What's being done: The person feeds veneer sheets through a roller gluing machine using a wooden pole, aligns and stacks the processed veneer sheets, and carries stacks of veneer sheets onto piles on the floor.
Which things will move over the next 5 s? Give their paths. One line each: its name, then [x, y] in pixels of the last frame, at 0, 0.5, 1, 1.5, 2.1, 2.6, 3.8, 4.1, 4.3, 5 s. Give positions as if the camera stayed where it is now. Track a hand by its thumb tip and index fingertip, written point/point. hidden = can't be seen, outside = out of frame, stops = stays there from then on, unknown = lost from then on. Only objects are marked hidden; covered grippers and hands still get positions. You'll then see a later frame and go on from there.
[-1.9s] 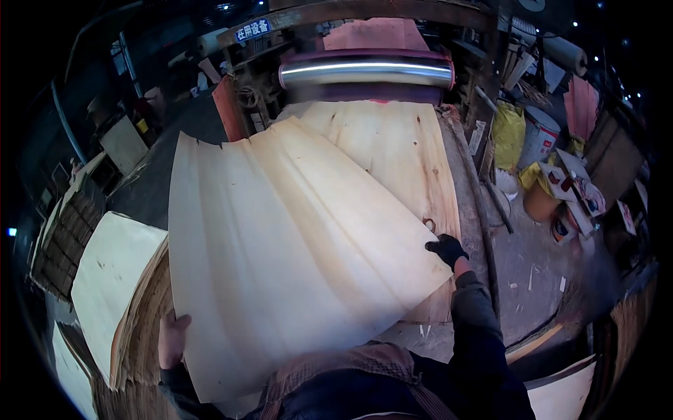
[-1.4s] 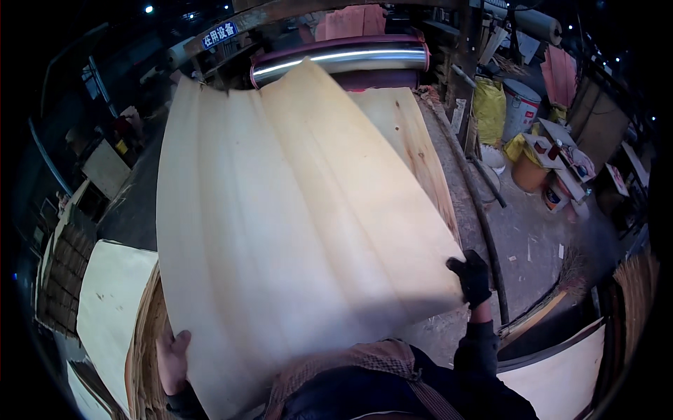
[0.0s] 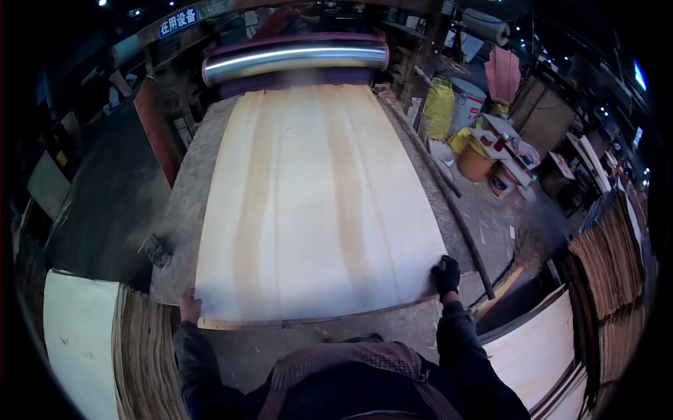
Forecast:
veneer sheets with tan stripes: [310, 199] [316, 201] [323, 188] [323, 188] [323, 188] [323, 188] [323, 188] [323, 188] [323, 188] hidden
left hand: [199, 301]/[197, 291] [198, 292]/[196, 282] [195, 262]/[200, 238] unknown
right hand: [435, 268]/[444, 257] [433, 278]/[443, 266] [389, 273]/[392, 262] [409, 306]/[407, 298] [453, 361]/[451, 351] [459, 390]/[461, 379] [421, 411]/[428, 405] outside outside outside

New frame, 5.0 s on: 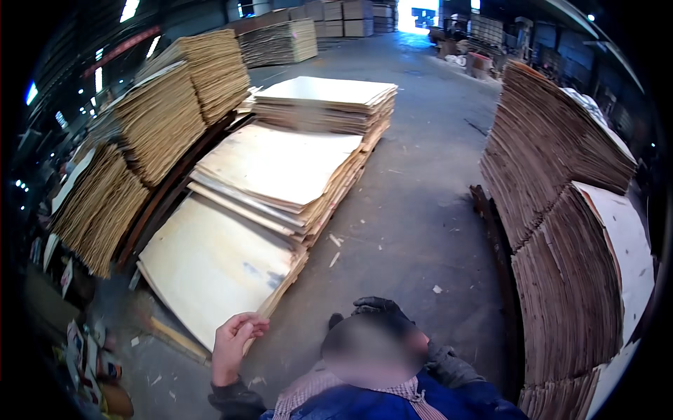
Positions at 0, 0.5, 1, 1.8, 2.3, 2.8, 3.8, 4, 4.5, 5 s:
pale veneer sheets with small knots: [328, 90] [328, 90] [328, 90] [328, 90] [332, 90] [338, 80] [349, 89] [355, 86] [356, 80] [340, 107]
left hand: [249, 322]/[255, 315] [280, 167]/[287, 169] [333, 120]/[336, 124] [332, 97]/[332, 99] [336, 100]/[337, 104] [344, 91]/[348, 93] [332, 101]/[331, 104] [341, 100]/[337, 103] [373, 84]/[367, 88] [403, 99]/[398, 107]
right hand: [363, 311]/[357, 304] [385, 217]/[379, 213] [410, 172]/[404, 172] [376, 107]/[373, 108] [372, 110]/[372, 113] [370, 91]/[366, 97] [404, 105]/[396, 111] [411, 106]/[403, 114] [406, 102]/[401, 110] [376, 125]/[389, 136]

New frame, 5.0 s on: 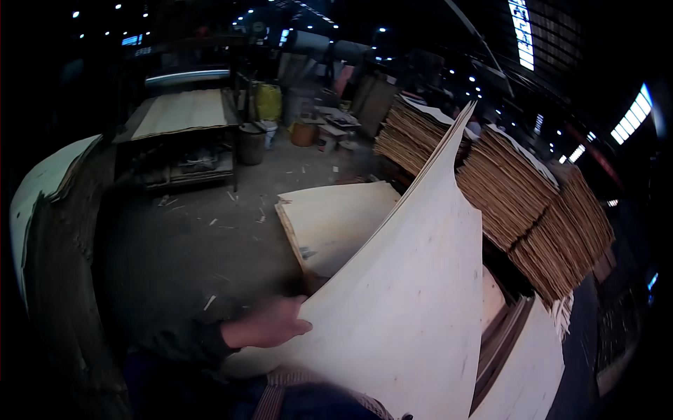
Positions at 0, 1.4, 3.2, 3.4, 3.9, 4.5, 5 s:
pale veneer sheets with small knots: [410, 304] [183, 96] [172, 98] [174, 97] [191, 94] hidden hidden
left hand: [311, 328]/[303, 309] [153, 123]/[150, 123] [132, 134]/[132, 135] [140, 133]/[139, 132] [203, 154]/[209, 155] [250, 203]/[256, 210] [276, 285]/[281, 296]
right hand: [404, 411]/[370, 419] [225, 151]/[224, 154] [192, 152]/[194, 151] [191, 182]/[193, 183] [190, 229]/[192, 229] [204, 258]/[208, 264] [185, 312]/[189, 316]

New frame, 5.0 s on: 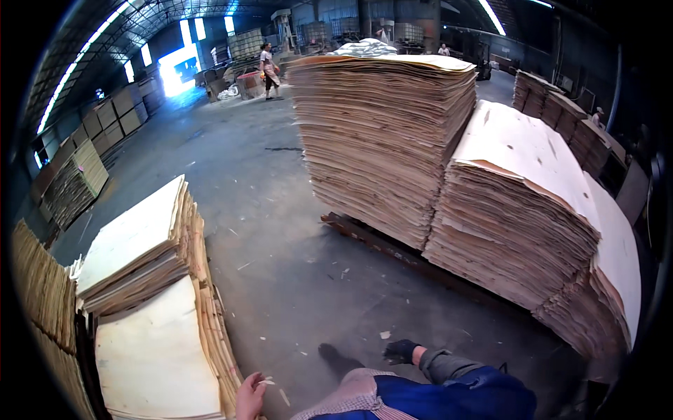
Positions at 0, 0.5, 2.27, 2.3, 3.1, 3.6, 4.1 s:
pale veneer sheets with two gray streaks: [131, 233] [131, 233] [138, 232] [138, 232] [151, 243] [157, 263] [153, 254]
left hand: [263, 386]/[259, 376] [208, 321]/[207, 315] [141, 236]/[146, 236] [142, 236]/[146, 237] [134, 269]/[138, 273] [126, 282]/[126, 290] [126, 253]/[126, 261]
right hand: [387, 353]/[383, 352] [291, 275]/[288, 279] [162, 212]/[161, 221] [162, 213]/[162, 222] [182, 202]/[182, 208] [200, 211]/[203, 211] [182, 198]/[184, 201]

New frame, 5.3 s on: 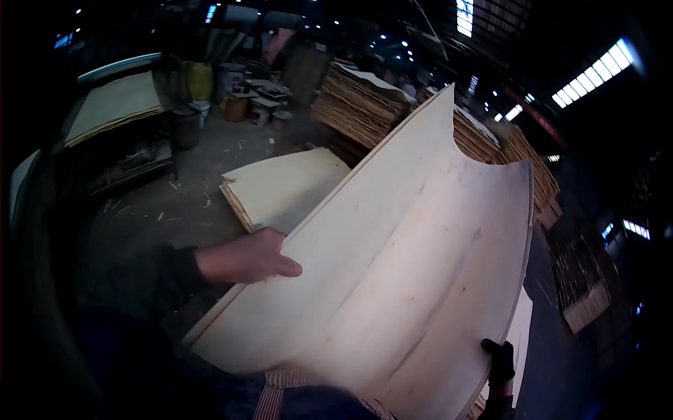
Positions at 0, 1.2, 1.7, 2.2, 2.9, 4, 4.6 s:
pale veneer sheets with two gray streaks: [405, 268] [148, 76] [123, 64] [118, 77] [106, 92] [102, 97] [101, 96]
left hand: [298, 269]/[288, 265] [114, 102]/[111, 110] [93, 93]/[91, 97] [73, 121]/[69, 125] [69, 133]/[68, 138] [69, 132]/[65, 144] [68, 140]/[65, 147]
right hand: [487, 343]/[485, 339] [211, 91]/[212, 91] [164, 79]/[163, 79] [157, 95]/[159, 97] [163, 105]/[167, 104] stops

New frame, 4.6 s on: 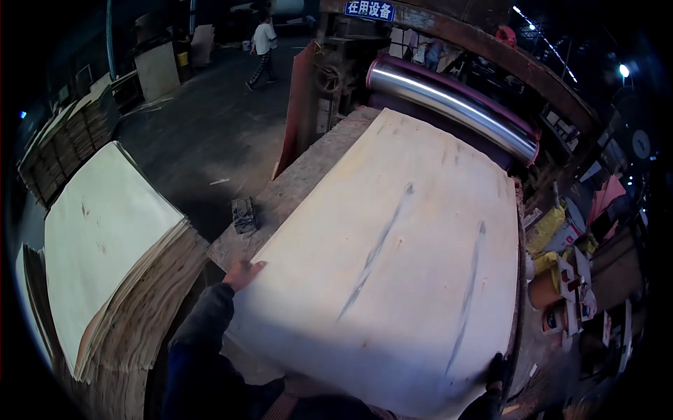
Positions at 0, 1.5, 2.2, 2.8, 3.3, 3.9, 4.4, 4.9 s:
pale veneer sheets with two gray streaks: [405, 257] [438, 319] [438, 319] [438, 319] hidden hidden hidden hidden
left hand: [262, 265]/[254, 264] [339, 411]/[349, 399] outside unknown
right hand: [498, 355]/[506, 359] outside outside unknown

